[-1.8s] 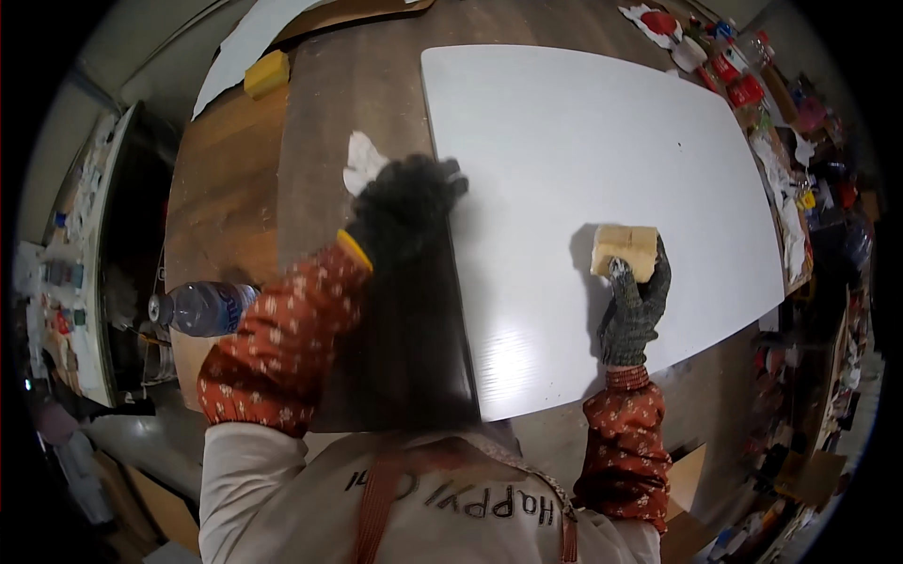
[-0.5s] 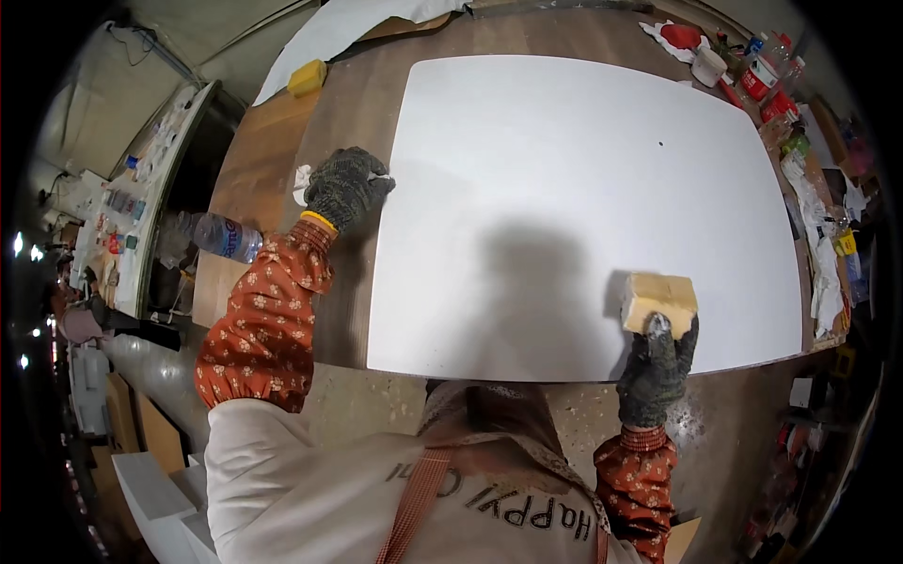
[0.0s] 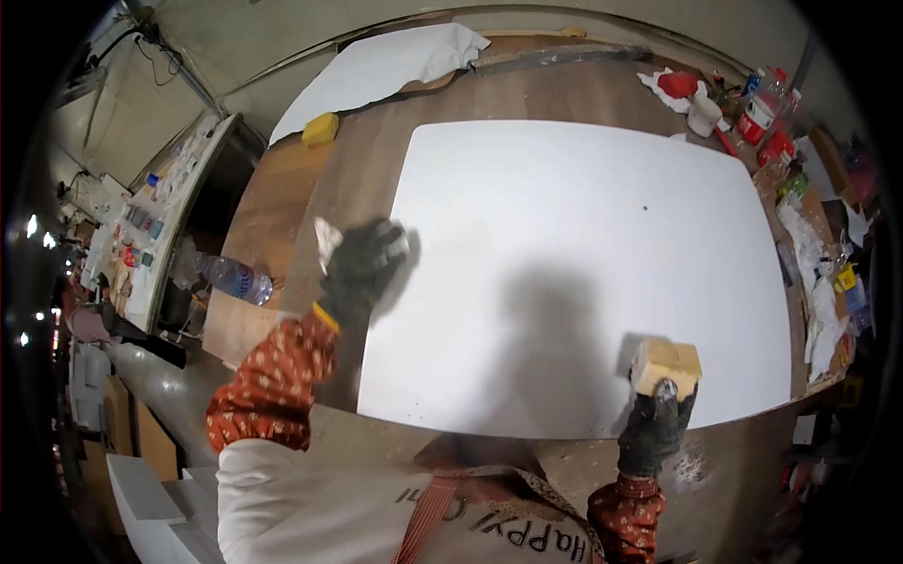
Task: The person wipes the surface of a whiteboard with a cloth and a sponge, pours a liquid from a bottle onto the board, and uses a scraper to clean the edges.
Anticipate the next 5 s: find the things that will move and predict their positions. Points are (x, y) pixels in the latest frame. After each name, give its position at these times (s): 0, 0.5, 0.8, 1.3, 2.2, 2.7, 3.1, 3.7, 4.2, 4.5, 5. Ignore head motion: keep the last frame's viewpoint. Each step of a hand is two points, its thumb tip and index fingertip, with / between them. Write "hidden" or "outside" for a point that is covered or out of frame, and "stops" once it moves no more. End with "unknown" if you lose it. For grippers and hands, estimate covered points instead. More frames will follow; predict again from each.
white cloth: (329, 241) (379, 160) (378, 152) (581, 123) (789, 337) (589, 325) (631, 310) (747, 306) (695, 325) (769, 311) (714, 262)
pale yellow sponge block: (666, 368) (714, 404) (760, 435) (802, 385) hidden hidden (823, 240) stops
left hand: (407, 267)/(399, 240) (428, 143)/(431, 135) (436, 124)/(430, 117) (591, 125)/(582, 121) (786, 350)/(786, 340) (609, 285)/(602, 271) (654, 300)/(657, 281) (766, 312)/(769, 305) (705, 316)/(713, 298) (785, 334)/(786, 325) (714, 269)/(710, 253)
right hand: (667, 390)/(679, 369) (716, 414)/(727, 401) (767, 444)/(774, 429) (816, 395)/(815, 386) (810, 279)/(819, 254) (792, 271)/(795, 252) (805, 289)/(813, 268) (812, 317)/(819, 300) (814, 330)/(821, 316) (814, 328)/(821, 315) (833, 289)/(836, 279)

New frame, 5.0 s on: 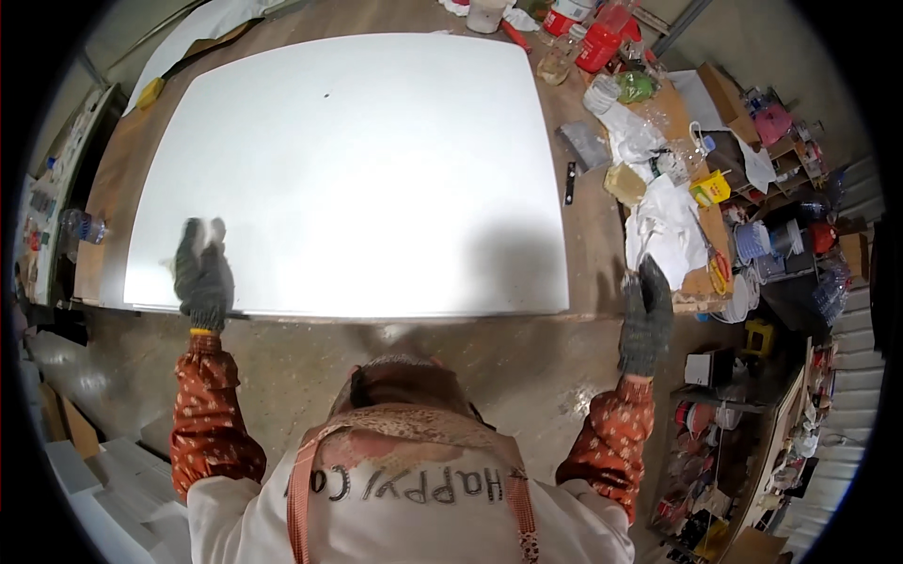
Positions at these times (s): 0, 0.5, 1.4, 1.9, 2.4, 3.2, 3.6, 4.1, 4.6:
white cloth: (206, 231) (207, 242) (187, 267) (180, 277) (184, 273) (182, 278) (213, 288) (496, 328) (511, 319)
scraper blade with wrapped handle: hidden hidden (607, 237) (395, 320) (423, 307) (445, 316) (507, 318) (656, 301) (640, 262)
left hand: (203, 240)/(187, 221) (203, 251)/(193, 231) (230, 240)/(215, 218) (224, 250)/(213, 229) (232, 248)/(219, 223) (225, 252)/(216, 226) (259, 279)/(249, 253) (555, 346)/(563, 329) (554, 364)/(564, 341)
right hand: (637, 283)/(650, 264) (658, 151)/(672, 145) (624, 254)/(603, 225) (422, 334)/(414, 320) (447, 333)/(440, 311) (465, 339)/(460, 320) (531, 346)/(520, 331) (663, 327)/(658, 311) (654, 291)/(647, 274)

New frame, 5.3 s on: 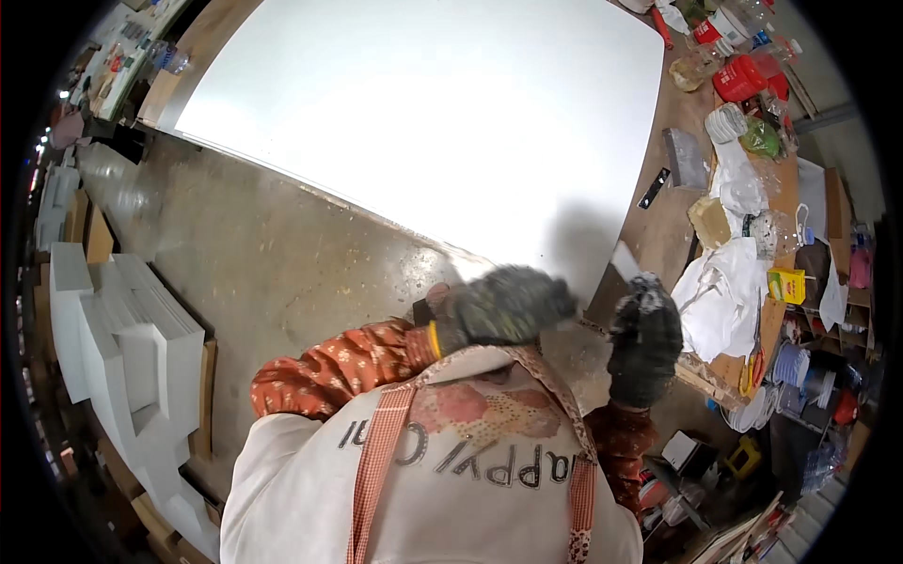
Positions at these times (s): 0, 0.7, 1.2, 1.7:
white cloth: (473, 271) (502, 283) (491, 195) (528, 211)
scraper blade with wrapped handle: (632, 271) (670, 290) (699, 312) hidden
left hand: (528, 287)/(553, 272) (554, 306)/(570, 294) (490, 209)/(489, 170) (522, 229)/(533, 199)
right hand: (650, 302)/(644, 280) (689, 323)/(684, 303) (711, 326)/(705, 309) (770, 228)/(778, 213)

